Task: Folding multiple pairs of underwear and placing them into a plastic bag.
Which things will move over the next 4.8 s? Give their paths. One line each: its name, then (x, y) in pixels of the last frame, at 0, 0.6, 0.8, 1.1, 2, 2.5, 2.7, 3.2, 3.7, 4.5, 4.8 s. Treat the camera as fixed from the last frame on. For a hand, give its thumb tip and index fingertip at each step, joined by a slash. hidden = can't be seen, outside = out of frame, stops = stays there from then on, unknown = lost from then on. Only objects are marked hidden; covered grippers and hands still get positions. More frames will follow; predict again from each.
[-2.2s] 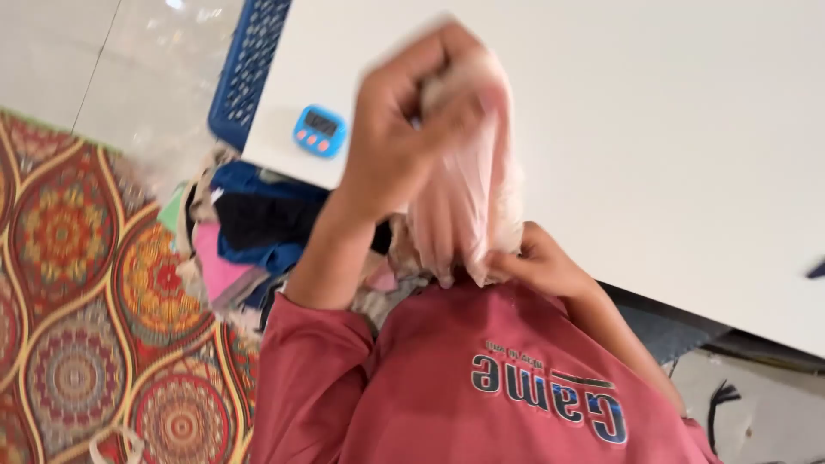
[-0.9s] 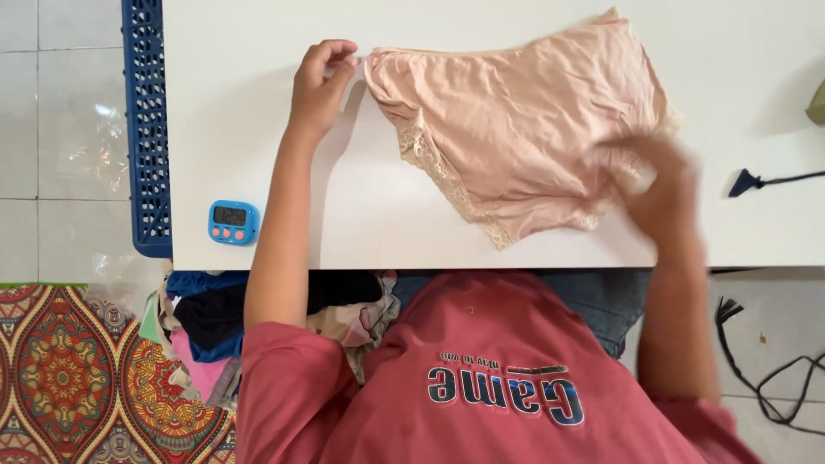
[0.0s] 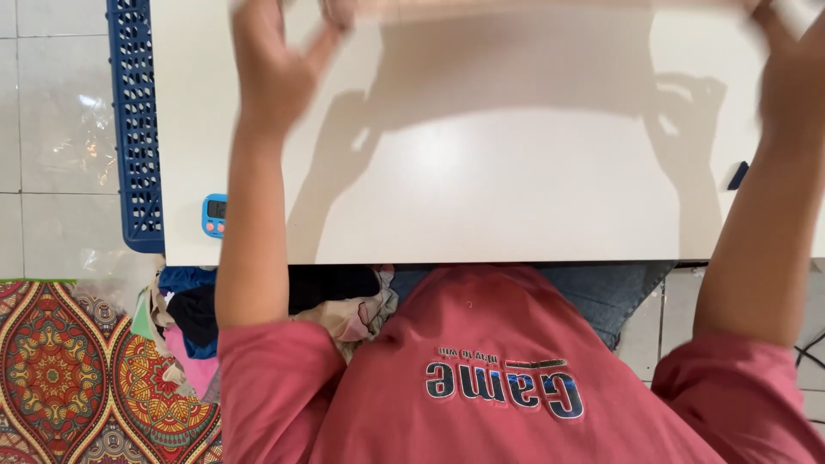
pink lace-trimmed underwear: (541, 5) (529, 128) (515, 135) (518, 130) (522, 143) (512, 148) (519, 148) (524, 147) (528, 149) (538, 147) (547, 141)
left hand: (353, 29)/(346, 37) (391, 210)/(388, 188) (393, 201)/(397, 187) (380, 201)/(391, 182) (415, 127)/(392, 89) (458, 128)/(457, 115) (485, 122)/(479, 116) (484, 139)/(479, 133) (497, 200)/(482, 188) (477, 252)/(471, 203) (426, 233)/(442, 219)
right hand: (734, 35)/(771, 18) (663, 119)/(652, 113) (582, 37)/(574, 31) (544, 40)/(540, 49) (562, 122)/(559, 113) (553, 116)/(557, 111) (551, 110)/(556, 111) (566, 126)/(569, 133) (572, 177)/(578, 176) (615, 86)/(615, 54) (533, 269)/(534, 246)

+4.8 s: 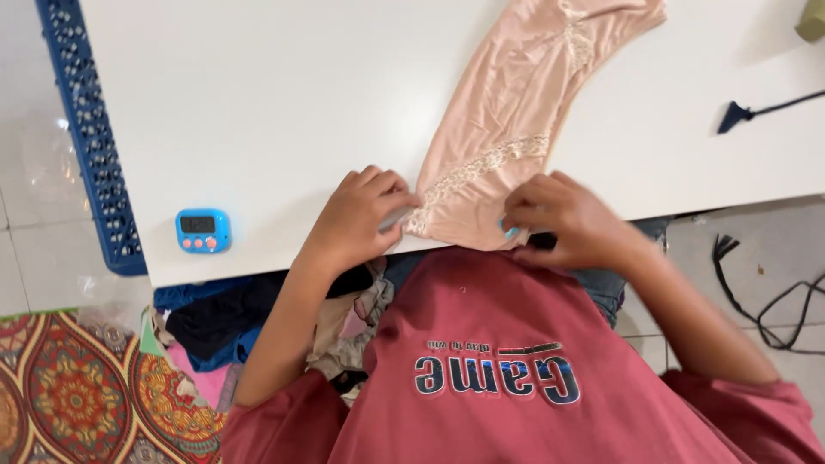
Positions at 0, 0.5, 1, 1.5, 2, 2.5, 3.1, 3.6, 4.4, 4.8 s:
pink lace-trimmed underwear: (516, 110) (537, 76) (541, 77) (534, 104) (530, 102) (526, 137) (524, 129) (539, 94) (537, 99) (549, 94)
left hand: (400, 224)/(415, 208) (450, 108)/(432, 61) (455, 145)/(456, 112) (493, 176)/(484, 176) outside (468, 91)/(479, 100) (477, 159)/(490, 129) (486, 106)/(461, 42) (477, 124)/(465, 119) (532, 119)/(543, 95)
right hand: (512, 249)/(510, 225) (569, 139)/(582, 111) (540, 156)/(556, 133) (595, 153)/(591, 142) (622, 23)/(621, 18) (599, 113)/(587, 116) (562, 171)/(565, 165) (601, 76)/(618, 44) (606, 131)/(612, 124) (577, 108)/(577, 104)

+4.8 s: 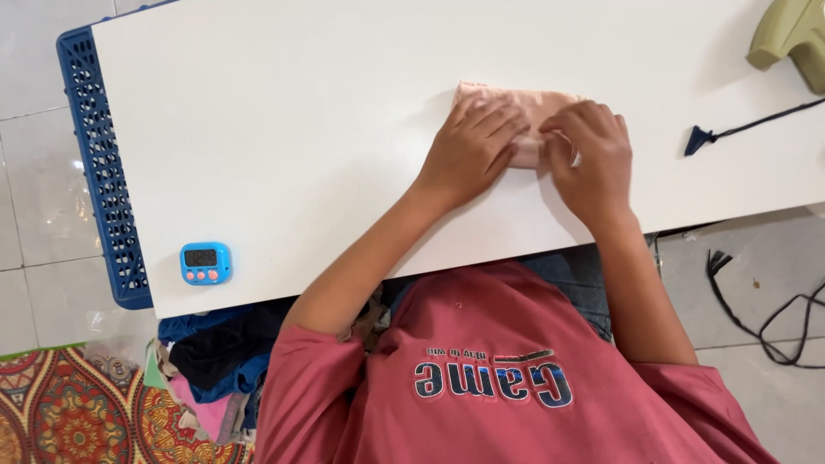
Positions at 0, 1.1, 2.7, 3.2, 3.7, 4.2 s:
pink lace-trimmed underwear: (531, 122) (546, 111) hidden hidden hidden (566, 110)
cream underwear with blue flower: hidden (261, 385) (158, 450) (187, 429) (312, 255) (464, 157)
left hand: (515, 145)/(524, 124) (396, 334)/(398, 276) (198, 433)/(177, 410) (118, 433)/(119, 415) (230, 214)/(232, 196) (409, 255)/(416, 212)
right hand: (557, 134)/(556, 130) (541, 111)/(530, 53) (364, 269)/(356, 252) (361, 300)/(350, 287) (549, 82)/(521, 56) (590, 125)/(576, 96)

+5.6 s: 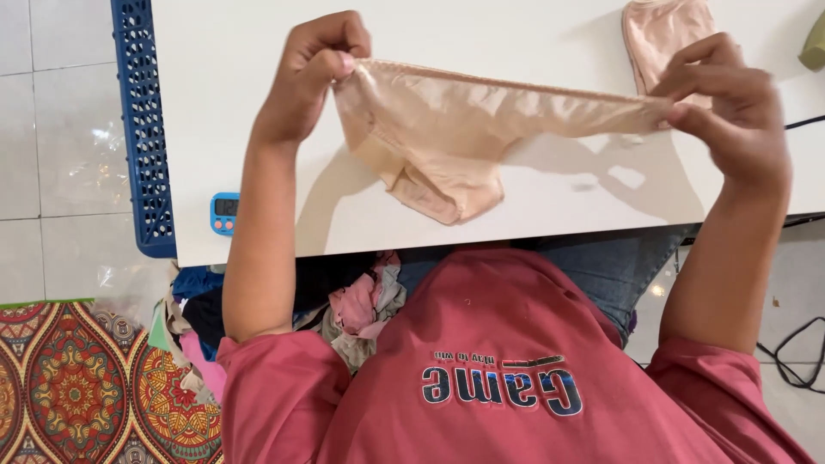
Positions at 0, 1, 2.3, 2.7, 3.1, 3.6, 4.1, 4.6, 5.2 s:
cream underwear with blue flower: (458, 129) (492, 201) (510, 209) (477, 124) (476, 106) (477, 105) (476, 111) (476, 111) (477, 119)
left hand: (350, 66)/(348, 69) (336, 182)/(305, 177) (335, 134)/(329, 151) (382, 45)/(384, 50) (458, 208)/(452, 192) (460, 233)/(455, 228) (454, 235)/(457, 222) (454, 217)/(448, 206) (382, 37)/(383, 40)
right hand: (654, 112)/(653, 102) (689, 170)/(679, 159) unknown

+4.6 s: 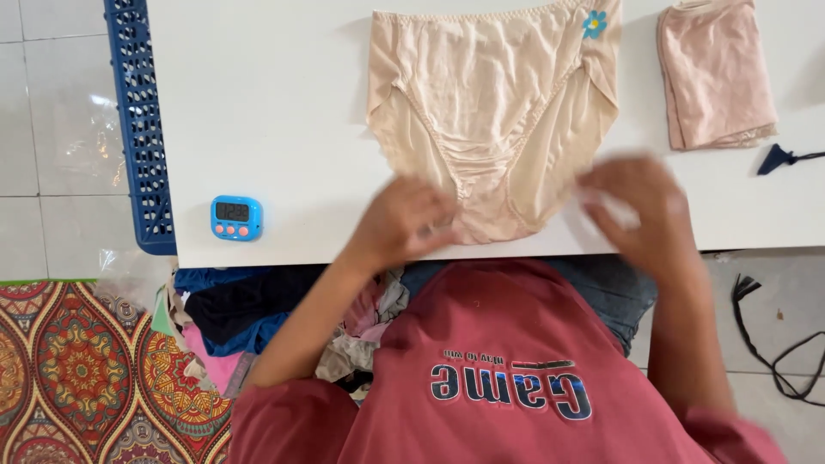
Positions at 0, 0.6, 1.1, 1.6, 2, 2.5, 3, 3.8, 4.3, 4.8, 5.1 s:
cream underwear with blue flower: (490, 113) (489, 118) (489, 118) (489, 121) (489, 125) (502, 99) outside (509, 58) (489, 119) (484, 132) (485, 121)
left hand: (460, 226)/(454, 213) (390, 24)/(391, 28) (394, 32)/(394, 32) (409, 38)/(409, 38) (413, 57)/(404, 56) (413, 13)/(400, 12) (397, 10)/outside (378, 77)/(370, 103) (354, 182)/(342, 186) (372, 67)/(367, 73) (387, 43)/(382, 40)
right hand: (585, 189)/(579, 181) outside/(605, 9) (608, 16)/(603, 20) (606, 37)/(605, 30) (615, 15)/(614, 10) outside outside outside/(715, 5) (679, 120)/(675, 112) (620, 29)/(621, 28) (601, 6)/(590, 3)

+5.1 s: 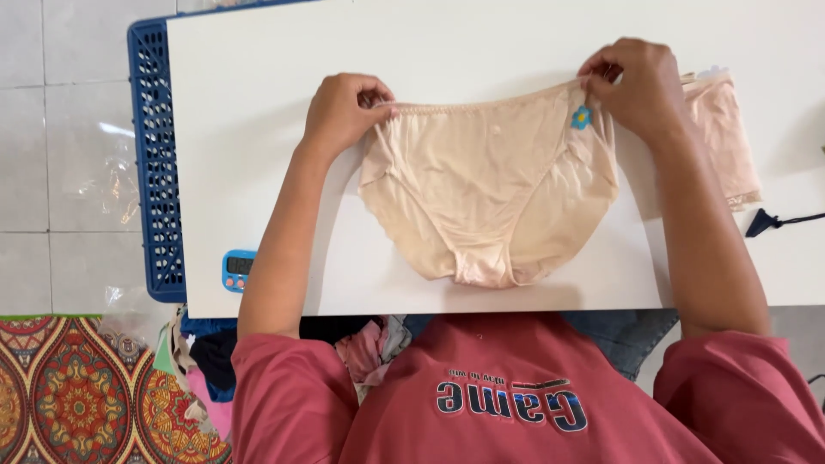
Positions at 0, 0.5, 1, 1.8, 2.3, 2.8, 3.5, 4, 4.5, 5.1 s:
cream underwear with blue flower: (487, 180) (490, 175) (490, 175) (497, 163) (486, 165) (501, 150) (458, 171) (455, 166) (455, 165) (470, 175)
left hand: (396, 113)/(392, 111) (459, 274)/(442, 266) (457, 251)/(446, 254) (505, 245)/(499, 175) (462, 165)/(453, 155) (504, 184)/(508, 135) (479, 102)/(463, 134) (477, 105)/(477, 121) (428, 118)/(424, 101) (448, 115)/(447, 96)
right hand: (594, 82)/(583, 79) (524, 269)/(534, 262) (517, 253)/(522, 231) (608, 116)/(616, 108) (503, 161)/(512, 153) (592, 96)/(595, 92) (490, 140)/(477, 128) (522, 210)/(507, 192) (523, 185)/(510, 184) (480, 121)/(465, 124)

